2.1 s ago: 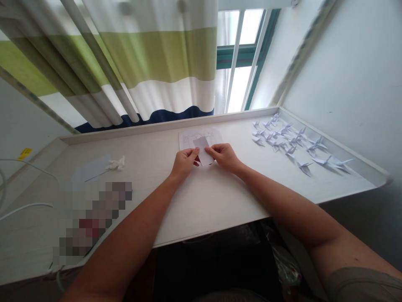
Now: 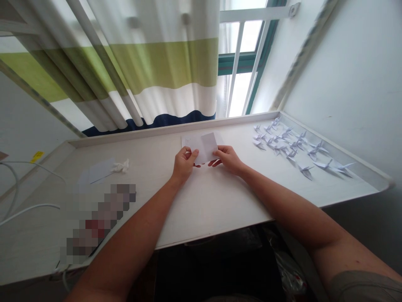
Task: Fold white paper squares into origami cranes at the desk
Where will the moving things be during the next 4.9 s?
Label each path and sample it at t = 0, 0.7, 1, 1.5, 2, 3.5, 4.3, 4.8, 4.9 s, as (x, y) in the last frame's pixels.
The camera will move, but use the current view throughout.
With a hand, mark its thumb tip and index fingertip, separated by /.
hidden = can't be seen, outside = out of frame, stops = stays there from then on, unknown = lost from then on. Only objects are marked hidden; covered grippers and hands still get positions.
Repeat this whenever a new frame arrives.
white origami paper square: (204, 148) (204, 155) (204, 155) (205, 156) (206, 158) (207, 157) (209, 160) stops
left hand: (202, 149)/(193, 155) (203, 153)/(197, 153) (201, 154)/(196, 152) (202, 153)/(196, 150) (203, 154)/(198, 149) (197, 152)/(199, 154) (208, 161)/(204, 161) stops
right hand: (208, 153)/(209, 156) (207, 154)/(207, 154) (209, 152)/(208, 151) (211, 151)/(207, 151) (209, 153)/(208, 155) (214, 149)/(213, 151) (210, 153)/(209, 145) (209, 154)/(209, 150) (209, 154)/(209, 150)

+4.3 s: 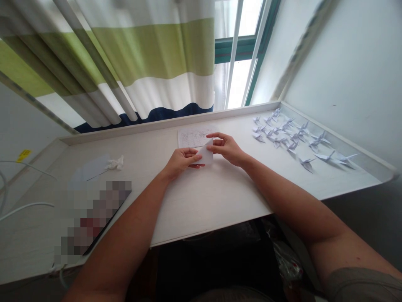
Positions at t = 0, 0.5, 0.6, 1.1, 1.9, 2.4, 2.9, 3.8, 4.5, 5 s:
white origami paper square: (205, 154) (206, 156) (206, 156) (206, 156) (206, 156) (207, 156) (208, 157) (200, 163) stops
right hand: (207, 148)/(206, 139) (205, 149)/(206, 144) (205, 149)/(206, 144) (206, 147)/(206, 145) (208, 140)/(205, 145) (211, 137)/(206, 145) (205, 146)/(206, 152) (203, 147)/(195, 149) (200, 150)/(202, 154) (199, 148)/(205, 152)

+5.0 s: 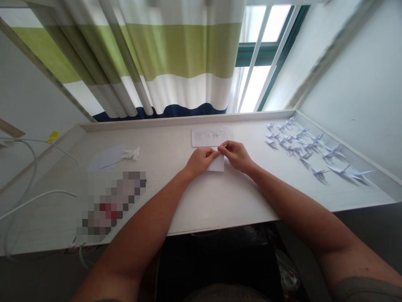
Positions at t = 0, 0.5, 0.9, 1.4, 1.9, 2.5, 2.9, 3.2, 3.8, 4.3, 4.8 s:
white origami paper square: (217, 163) (223, 156) (223, 155) (224, 153) (219, 139) (222, 139) (224, 144) (224, 143) (219, 149) (219, 148) (220, 143)
left hand: (221, 152)/(216, 160) (222, 151)/(211, 164) (221, 148)/(212, 162) (221, 151)/(211, 162) (209, 145)/(210, 151) (212, 148)/(213, 148) (219, 151)/(220, 147) (216, 149)/(217, 147) (220, 146)/(217, 147) (216, 147)/(210, 142) (209, 142)/(205, 139)
right hand: (217, 147)/(220, 152) (226, 139)/(227, 145) (226, 138)/(229, 143) (231, 139)/(235, 134) (236, 129)/(236, 141) (225, 139)/(224, 137) (229, 136)/(228, 139) (230, 134)/(229, 141) (224, 143)/(224, 147) (224, 145)/(225, 146) (227, 143)/(230, 137)

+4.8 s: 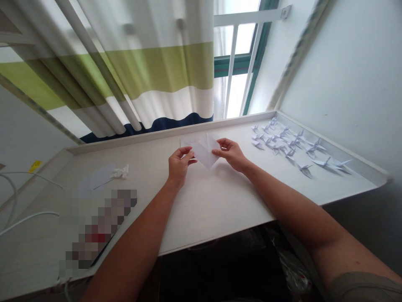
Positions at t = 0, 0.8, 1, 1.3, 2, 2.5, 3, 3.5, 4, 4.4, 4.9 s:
left hand: (195, 152)/(192, 149) (203, 157)/(194, 150) (201, 155)/(192, 147) (203, 155)/(196, 148) (199, 155)/(197, 150) (206, 159)/(205, 153) (204, 158)/(203, 152) (204, 157)/(203, 152) (203, 156)/(204, 154) stops
right hand: (212, 151)/(215, 144) (208, 156)/(211, 148) (210, 153)/(212, 147) (210, 152)/(212, 146) (212, 151)/(213, 138) (210, 153)/(210, 142) (206, 158)/(207, 143) (206, 157)/(208, 143) (205, 159)/(206, 149) (205, 159)/(205, 147) (205, 160)/(204, 151)

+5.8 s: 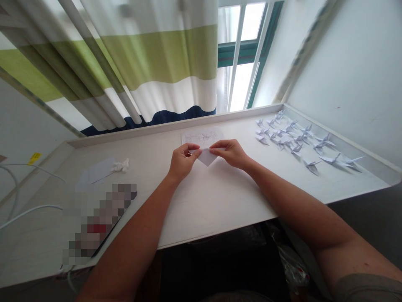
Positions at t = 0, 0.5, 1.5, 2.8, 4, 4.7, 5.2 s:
white origami paper square: (206, 156) (205, 159) (207, 158) (211, 163) (204, 160) (206, 156) (207, 145)
left hand: (202, 151)/(200, 148) (201, 150)/(199, 148) (205, 153)/(201, 155) (210, 155)/(207, 157) (204, 152)/(201, 155) (202, 149)/(199, 152) (200, 144)/(199, 147)
right hand: (209, 151)/(209, 152) (208, 156)/(208, 155) (210, 154)/(209, 153) (207, 156)/(208, 160) (211, 154)/(214, 159) (213, 147)/(218, 150) (212, 140)/(215, 146)

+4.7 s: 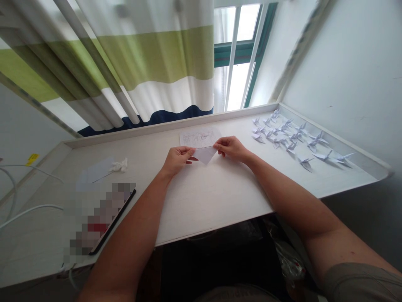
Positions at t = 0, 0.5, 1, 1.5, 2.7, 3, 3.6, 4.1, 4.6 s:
white origami paper square: (204, 154) (204, 144) (206, 143) (202, 153) (203, 149) (203, 150) (203, 149) (203, 152) (204, 153)
right hand: (211, 145)/(216, 149) (210, 139)/(212, 145) (209, 142)/(213, 144) (208, 150)/(207, 152) (211, 147)/(210, 142) (209, 148)/(210, 144) (209, 145)/(212, 147) (212, 144)/(214, 149) (211, 146)/(215, 153)

